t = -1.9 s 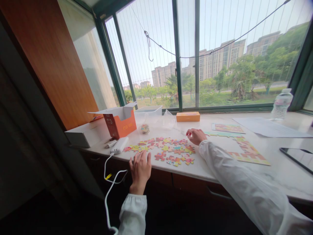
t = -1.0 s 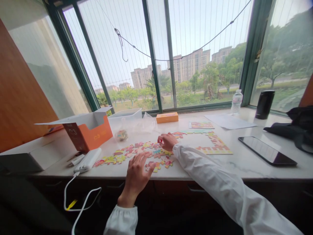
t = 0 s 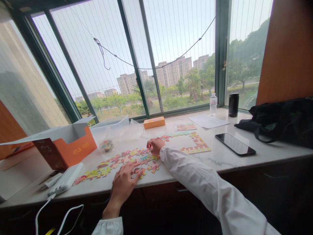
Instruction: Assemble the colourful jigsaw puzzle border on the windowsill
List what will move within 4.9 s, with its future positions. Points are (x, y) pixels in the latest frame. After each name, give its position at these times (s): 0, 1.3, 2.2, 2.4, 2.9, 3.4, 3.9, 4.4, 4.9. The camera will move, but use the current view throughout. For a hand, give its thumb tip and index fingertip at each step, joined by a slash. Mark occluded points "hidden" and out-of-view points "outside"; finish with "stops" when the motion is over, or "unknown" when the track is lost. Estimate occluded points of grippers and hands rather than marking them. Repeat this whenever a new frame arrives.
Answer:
left hand: (141, 171)/(140, 165) (143, 176)/(141, 165) (141, 173)/(140, 164) (134, 170)/(136, 165) (125, 180)/(127, 176) (140, 188)/(141, 178) (115, 186)/(114, 179) (113, 192)/(115, 186) (111, 197)/(115, 189)
right hand: (150, 148)/(148, 148) (152, 149)/(151, 148) (155, 173)/(152, 165) (153, 174)/(154, 165) unknown

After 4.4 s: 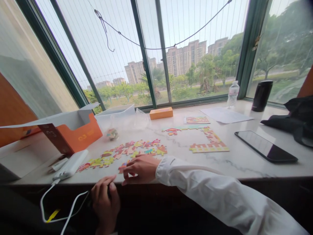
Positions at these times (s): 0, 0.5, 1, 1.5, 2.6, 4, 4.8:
yellow jigsaw piece: hidden hidden hidden hidden hidden (136, 149) (184, 148)
left hand: (113, 184)/(116, 178) (111, 189)/(116, 180) (113, 184)/(116, 178) (115, 183)/(116, 176) (112, 183)/(115, 179) (115, 177)/(117, 173) (181, 153)/(181, 145)
right hand: (123, 186)/(128, 179) (131, 160)/(138, 159) (131, 165)/(141, 162) (129, 165)/(138, 161) (143, 138)/(149, 141) (140, 155)/(139, 146) (189, 149)/(187, 141)

